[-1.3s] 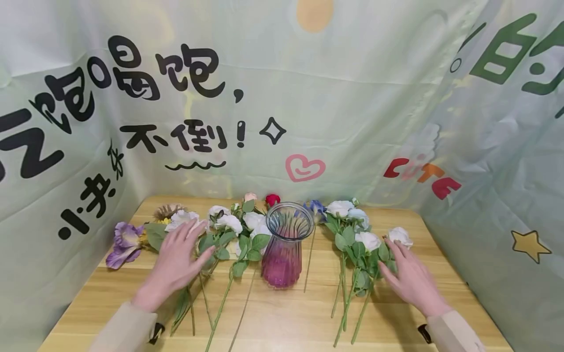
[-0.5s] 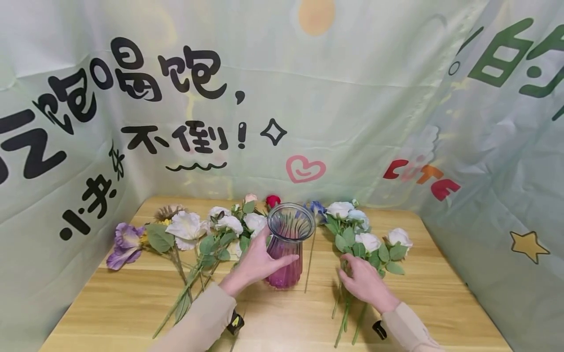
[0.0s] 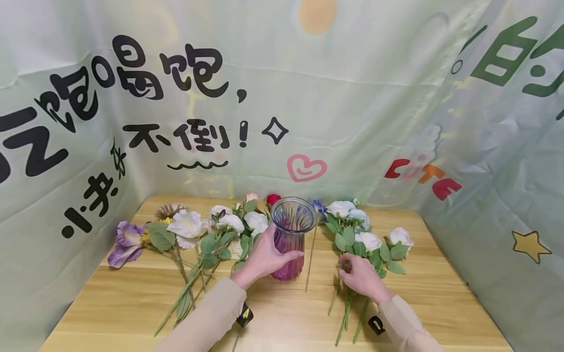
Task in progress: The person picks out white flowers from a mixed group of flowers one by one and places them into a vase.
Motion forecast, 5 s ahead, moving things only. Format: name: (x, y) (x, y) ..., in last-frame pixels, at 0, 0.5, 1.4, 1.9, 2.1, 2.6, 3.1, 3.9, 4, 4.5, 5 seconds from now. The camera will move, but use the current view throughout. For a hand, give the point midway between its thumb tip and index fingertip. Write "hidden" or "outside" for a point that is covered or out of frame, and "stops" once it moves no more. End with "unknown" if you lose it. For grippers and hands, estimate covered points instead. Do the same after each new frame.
white rose: (341, 208) (341, 204) (347, 198) (359, 171) (364, 154) (371, 101) (384, 43) (316, 100) (315, 105) (267, 157) (267, 157)
right hand: (344, 270) (344, 262) (341, 251) (344, 236) (347, 225) (348, 188) (349, 151) (312, 184) (311, 188) (310, 200) (327, 206)

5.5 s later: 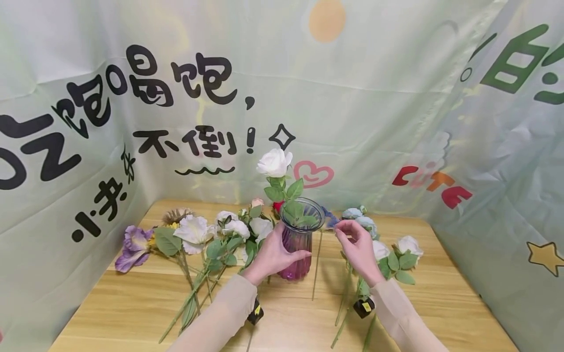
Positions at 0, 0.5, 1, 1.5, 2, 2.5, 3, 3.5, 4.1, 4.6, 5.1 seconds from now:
white rose: (380, 249) (380, 249) (380, 249) (380, 249) (380, 249) (380, 249) (378, 250) (380, 247) (383, 243) (384, 243) (389, 242)
right hand: (342, 229) (349, 243) (366, 253) (369, 276) (353, 296) (351, 303) (350, 306) unknown

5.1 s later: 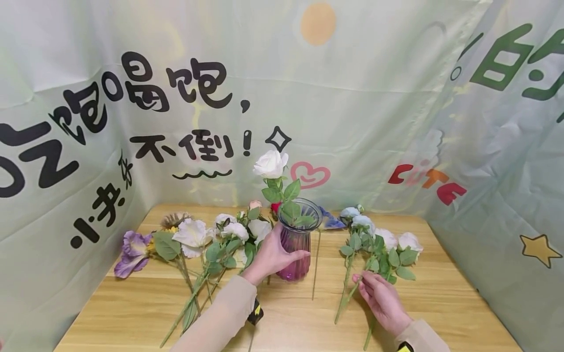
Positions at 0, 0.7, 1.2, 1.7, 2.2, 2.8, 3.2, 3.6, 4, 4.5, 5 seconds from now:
white rose: (385, 239) (396, 210) (391, 179) (385, 140) (382, 101) (380, 77) (348, 99) (326, 119) (300, 165) (303, 170) (303, 170)
right hand: (368, 273) (368, 262) (363, 242) (360, 217) (354, 189) (344, 171) (328, 181) (318, 196) (321, 210) (331, 209) (332, 222)

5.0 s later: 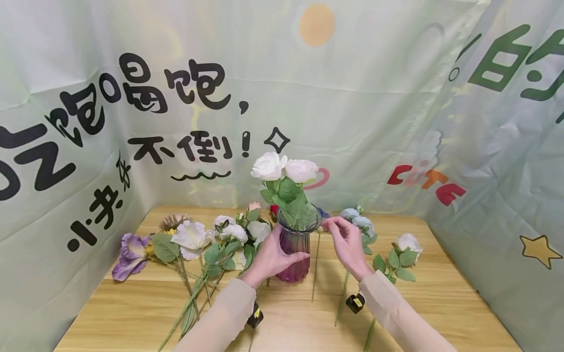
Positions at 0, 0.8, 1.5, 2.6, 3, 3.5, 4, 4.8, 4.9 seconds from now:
white rose: (409, 243) (409, 243) (409, 243) (409, 243) (409, 243) (409, 243) (414, 243) (425, 246) (424, 246)
right hand: (331, 223) (354, 247) (385, 260) (386, 295) (382, 298) (383, 297) (389, 289) (399, 280) (400, 279)

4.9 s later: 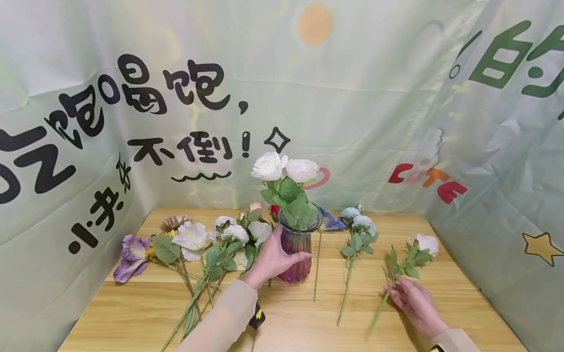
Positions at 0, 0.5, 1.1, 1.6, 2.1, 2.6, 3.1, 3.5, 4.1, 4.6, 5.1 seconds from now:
white rose: (426, 244) (422, 244) (424, 234) (413, 208) (396, 176) (379, 141) (377, 104) (418, 66) (437, 57) (388, 82) (350, 112)
right hand: (402, 278) (400, 275) (400, 268) (393, 254) (377, 235) (361, 209) (353, 185) (365, 157) (362, 146) (344, 161) (327, 184)

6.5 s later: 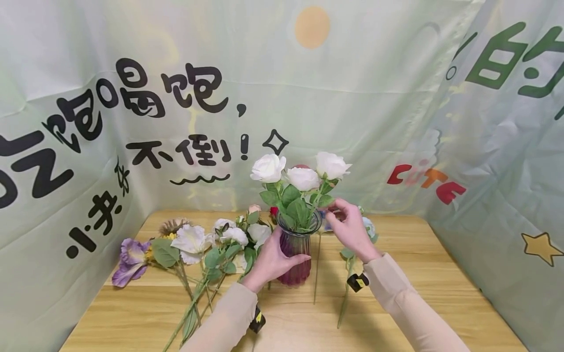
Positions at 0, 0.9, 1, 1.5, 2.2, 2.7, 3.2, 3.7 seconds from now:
purple glass vase: (295, 245) (294, 248) (294, 248) (294, 248) (294, 248) (297, 248) (309, 249) (309, 249)
left hand: (305, 240) (294, 245) (288, 248) (235, 266) (231, 291) (262, 306) (268, 310) (269, 311)
right hand: (329, 213) (337, 242) (336, 246) (332, 249) (306, 237) (300, 237) (313, 237) (315, 241)

